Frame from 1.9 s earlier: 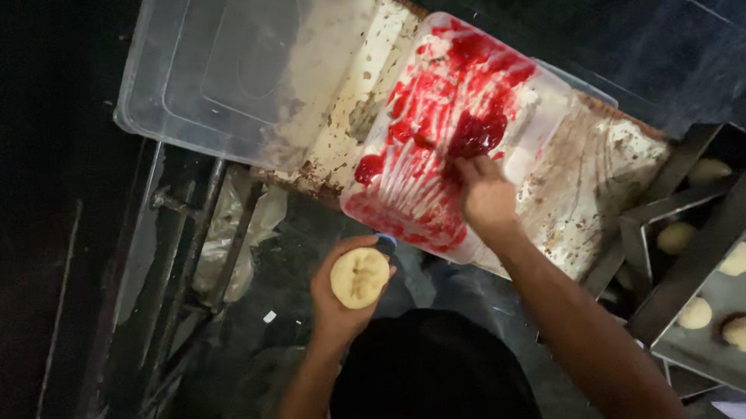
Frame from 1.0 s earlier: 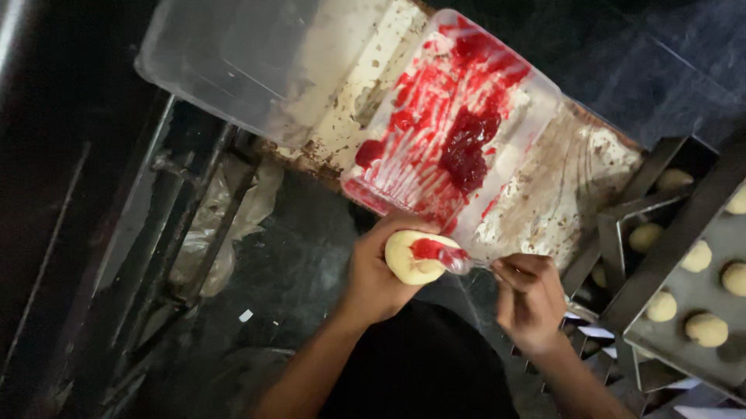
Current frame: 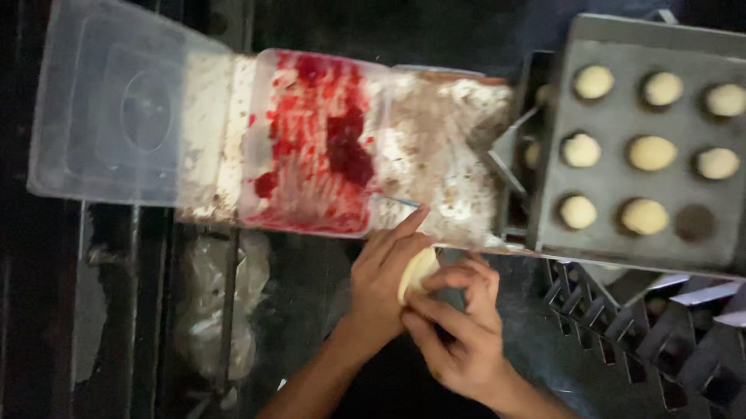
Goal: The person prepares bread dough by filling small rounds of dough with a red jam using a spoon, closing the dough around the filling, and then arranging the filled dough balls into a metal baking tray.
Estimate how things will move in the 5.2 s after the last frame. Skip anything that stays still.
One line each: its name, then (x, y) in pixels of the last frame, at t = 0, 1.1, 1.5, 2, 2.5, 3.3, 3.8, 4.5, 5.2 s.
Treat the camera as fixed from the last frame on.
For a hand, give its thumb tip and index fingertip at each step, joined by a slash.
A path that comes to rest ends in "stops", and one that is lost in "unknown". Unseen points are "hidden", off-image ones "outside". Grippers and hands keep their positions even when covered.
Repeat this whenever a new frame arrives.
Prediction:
round piece of dough: (418, 275) outside outside outside outside outside outside outside outside
round piece of dough: (645, 216) (645, 216) (645, 216) (645, 216) (645, 216) (645, 216) (645, 216) (674, 256) (613, 345)
left hand: (443, 279)/(433, 239) outside outside outside outside outside (642, 298)/(642, 271) (673, 298)/(667, 297) (637, 365)/(617, 319)
right hand: (421, 309)/(426, 299) outside outside outside outside outside outside (688, 268)/(704, 242) (662, 386)/(676, 379)

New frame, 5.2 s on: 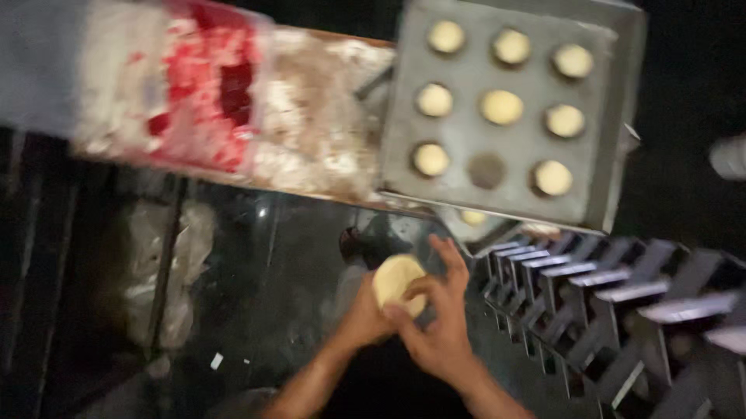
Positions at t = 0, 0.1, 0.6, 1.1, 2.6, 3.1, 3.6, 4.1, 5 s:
metal spoon: (252, 167) (255, 165) (270, 157) (184, 90) (185, 165) (232, 181) stops
round piece of dough: (399, 283) (383, 282) (199, 236) (162, 218) (100, 160) (149, 180) (249, 265) outside outside
left hand: (422, 304)/(413, 262) (402, 295)/(391, 259) (198, 232)/(184, 211) (157, 209)/(146, 193) (87, 144)/(71, 124) (126, 158)/(102, 125) (251, 273)/(246, 220) outside outside
right hand: (395, 303)/(416, 300) (390, 288)/(404, 269) (278, 165)/(279, 151) (205, 106)/(197, 96) (193, 164)/(175, 157) (174, 171)/(177, 160) (226, 286)/(219, 271) outside outside

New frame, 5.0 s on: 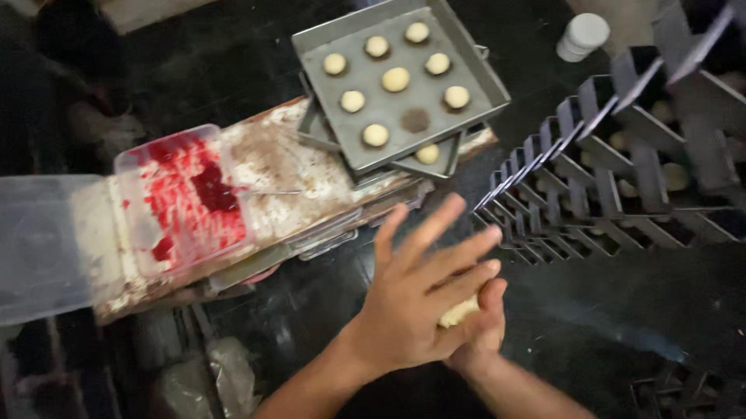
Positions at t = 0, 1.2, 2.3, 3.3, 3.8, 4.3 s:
metal spoon: (266, 191) (266, 191) (266, 191) (289, 162) (301, 148) (210, 195)
round piece of dough: (459, 310) (648, 186) hidden (459, 116) stops
round piece of dough: (395, 79) (395, 79) (395, 79) (432, 167) (306, 242) (244, 271)
left hand: (486, 320)/(494, 267) outside (443, 100)/(432, 90) (450, 144)/(432, 133) (295, 218)/(274, 216) (221, 251)/(201, 249)
right hand: (506, 279)/(449, 252) (733, 137)/(712, 136) (446, 92)/(430, 67) (446, 109)/(446, 109) (307, 153)/(304, 145) (220, 201)/(208, 201)

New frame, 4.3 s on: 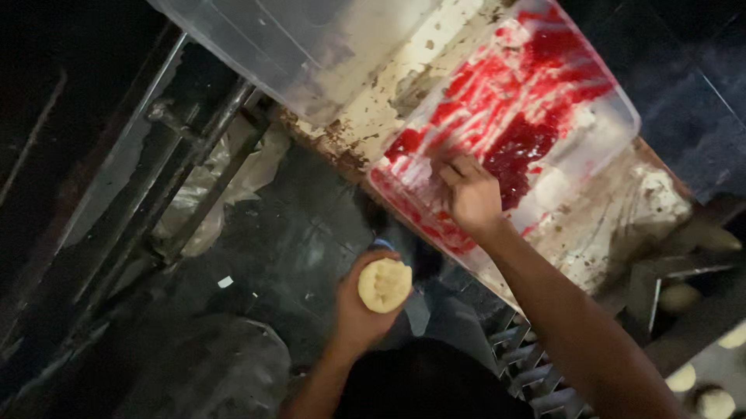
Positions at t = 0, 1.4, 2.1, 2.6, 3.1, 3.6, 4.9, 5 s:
metal spoon: (443, 161) (561, 240) (573, 336) stops
round piece of dough: (385, 285) (493, 309) outside outside outside outside hidden hidden
left hand: (411, 288)/(395, 258) (553, 330)/(546, 294) outside outside outside outside outside outside
right hand: (447, 185)/(438, 170) (566, 250)/(576, 246) outside outside outside outside outside outside

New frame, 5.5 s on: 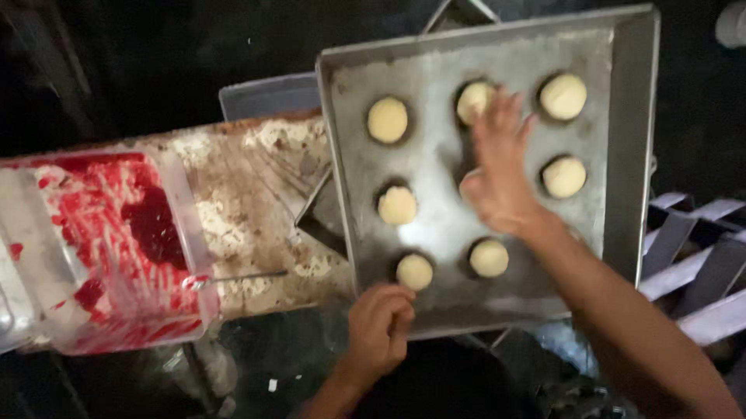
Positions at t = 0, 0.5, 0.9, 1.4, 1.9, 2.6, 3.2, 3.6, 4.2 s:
metal spoon: (235, 277) (235, 277) (235, 277) (235, 277) (235, 277) (235, 277) (235, 277) (235, 277) (217, 261)
square metal baking tray: (484, 180) (465, 191) (470, 196) (483, 170) (497, 167) (500, 177) (479, 181) stops
left hand: (412, 310)/(404, 310) (341, 329)/(332, 267) (359, 323)/(347, 271) (403, 292)/(385, 259) (418, 281)/(397, 254) (397, 291)/(378, 261) (313, 314)/(317, 313) (265, 379)/(245, 373) (214, 355)/(208, 347)
right hand: (461, 183)/(477, 104) (414, 299)/(418, 234) (440, 276)/(432, 233) (561, 147)/(551, 118) (539, 94)/(538, 49) (371, 111)/(362, 82) (340, 236)/(337, 205) (266, 328)/(257, 296) (192, 309)/(192, 275)

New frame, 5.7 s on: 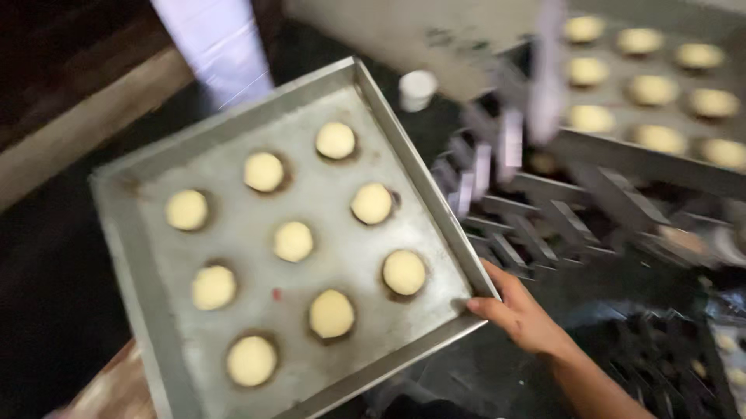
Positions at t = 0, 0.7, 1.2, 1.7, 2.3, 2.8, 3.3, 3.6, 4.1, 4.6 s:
metal spoon: hidden hidden hidden hidden hidden hidden (172, 402) (172, 402) (172, 402) (143, 383)
round piece of dough: (403, 271) (565, 133) (602, 119) (633, 109) (618, 109) hidden hidden hidden hidden hidden
round piece of dough: (331, 313) (515, 160) (569, 140) (597, 131) (583, 125) hidden hidden hidden hidden hidden
round piece of dough: (293, 241) (466, 115) (512, 104) (543, 91) (536, 90) hidden hidden hidden hidden hidden
square metal baking tray: (294, 241) (471, 124) (528, 110) (547, 99) (539, 97) hidden hidden hidden hidden hidden
round piece of dough: hidden (278, 273) (278, 273) (278, 273) (278, 273) (278, 273) (292, 258) (233, 305) (115, 407) outside
right hand: (479, 301)/(465, 265) (655, 115)/(636, 115) (677, 106)/(650, 108) (588, 202)/(606, 185) (564, 189)/(586, 171) (391, 311)/(386, 284) (323, 257)/(326, 240) (308, 290)/(304, 276) (198, 363)/(202, 349) (155, 383)/(144, 380)

